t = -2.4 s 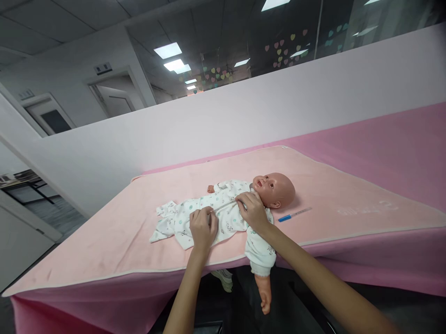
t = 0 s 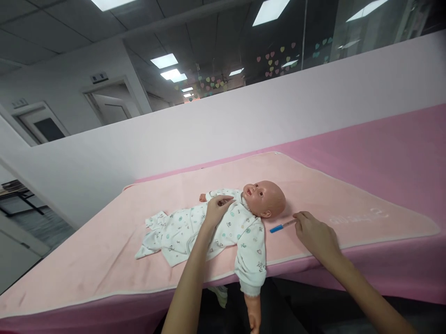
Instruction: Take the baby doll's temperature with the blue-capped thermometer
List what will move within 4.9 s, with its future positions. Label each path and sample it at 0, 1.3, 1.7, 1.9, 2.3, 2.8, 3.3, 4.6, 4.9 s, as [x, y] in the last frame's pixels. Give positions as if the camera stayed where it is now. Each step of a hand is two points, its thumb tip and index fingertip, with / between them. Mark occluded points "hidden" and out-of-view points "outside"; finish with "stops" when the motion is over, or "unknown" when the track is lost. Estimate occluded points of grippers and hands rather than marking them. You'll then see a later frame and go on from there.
blue-capped thermometer: [286, 225] [237, 195] hidden hidden hidden hidden hidden hidden hidden
left hand: [234, 202]/[234, 199] [217, 179]/[214, 178] [212, 188]/[222, 185] [197, 188]/[210, 184] [213, 218]/[217, 217] [223, 192]/[219, 194] [218, 190]/[215, 201] [220, 192]/[211, 198] [222, 194]/[212, 201]
right hand: [301, 223]/[296, 217] [245, 193]/[240, 192] [219, 190]/[219, 190] [229, 190]/[227, 193] [246, 197]/[242, 201] [259, 178]/[255, 183] [265, 179]/[257, 188] [274, 173]/[267, 177] [281, 170]/[272, 173]

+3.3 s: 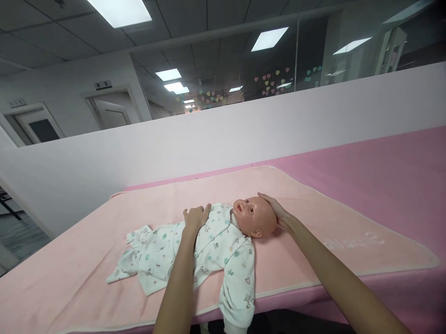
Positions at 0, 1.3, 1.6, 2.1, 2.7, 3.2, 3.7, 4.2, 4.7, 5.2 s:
left hand: [210, 203]/[206, 215] [211, 206]/[202, 212] [213, 208]/[203, 215] [215, 210]/[206, 215] [220, 208]/[215, 217] [222, 209]/[213, 219] [222, 209]/[214, 218] [221, 209]/[214, 218] [221, 210]/[214, 217] [219, 205]/[214, 217]
right hand: [259, 195]/[250, 204] [268, 189]/[260, 193] [275, 186]/[266, 189] [259, 195]/[252, 201] [259, 195]/[252, 201] [262, 193]/[256, 190] [259, 195]/[253, 199] stops

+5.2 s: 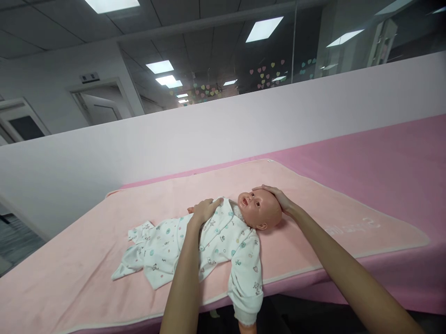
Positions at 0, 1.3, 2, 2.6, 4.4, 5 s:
left hand: [221, 199]/[216, 211] [224, 201]/[216, 211] [221, 198]/[217, 210] [223, 201]/[221, 204] [205, 194]/[205, 198] [204, 194]/[203, 198]
right hand: [262, 186]/[254, 190] [263, 186]/[254, 193] [262, 186]/[256, 193] [263, 187]/[255, 195] [222, 202]/[219, 206] [251, 177]/[246, 184]

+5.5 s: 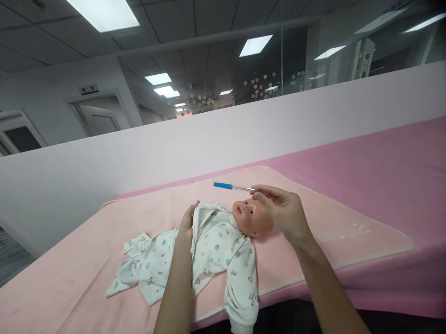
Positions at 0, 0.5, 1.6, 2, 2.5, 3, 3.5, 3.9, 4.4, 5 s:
blue-capped thermometer: [238, 187] [288, 249] stops
white patterned baby shirt: [211, 244] [212, 245] [209, 251] [210, 254] stops
right hand: [254, 193]/[251, 188] [306, 257]/[300, 252] [230, 230]/[224, 225] [227, 231]/[220, 228] [226, 228]/[218, 224] [227, 226]/[224, 224] [227, 226]/[225, 224] [227, 227]/[225, 224] [228, 226]/[224, 224] [231, 226]/[225, 225]

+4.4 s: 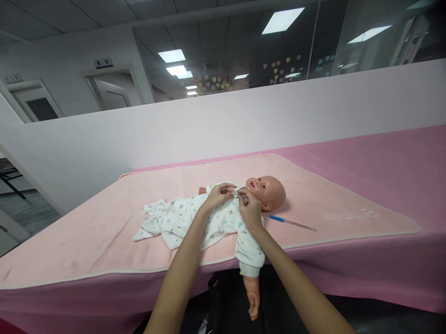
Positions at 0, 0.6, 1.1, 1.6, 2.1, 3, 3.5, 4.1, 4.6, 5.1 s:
left hand: [236, 197]/[238, 188] [238, 198]/[240, 190] [235, 195]/[235, 185] [234, 196]/[236, 188] [234, 195]/[232, 189] [234, 195]/[237, 193] [235, 197]/[237, 193] [236, 198]/[235, 189] [232, 197]/[231, 185] [221, 190]/[223, 187]
right hand: [240, 196]/[237, 194] [243, 196]/[237, 195] [238, 197]/[234, 194] [237, 199]/[233, 195] [237, 198]/[233, 194] [237, 196]/[236, 194] [237, 196]/[236, 195] [239, 195]/[235, 192] [240, 200]/[234, 193] [224, 193]/[215, 186]

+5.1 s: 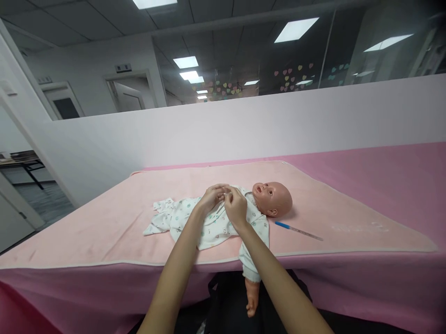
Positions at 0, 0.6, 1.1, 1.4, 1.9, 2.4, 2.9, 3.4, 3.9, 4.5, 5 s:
left hand: [228, 192]/[230, 189] [228, 205]/[230, 203] [226, 209]/[230, 203] [223, 203]/[226, 199] [224, 204]/[229, 199] [229, 208]/[229, 203] [228, 207]/[229, 203] [228, 208]/[229, 201] [226, 206]/[228, 201] stops
right hand: [231, 195]/[223, 188] [234, 202]/[229, 205] [235, 203]/[230, 207] [231, 205]/[224, 205] [232, 203]/[225, 201] [232, 203]/[227, 201] [233, 205]/[227, 203] [233, 204]/[227, 203] [232, 203]/[227, 204] [228, 207]/[223, 202] [226, 207]/[224, 202]

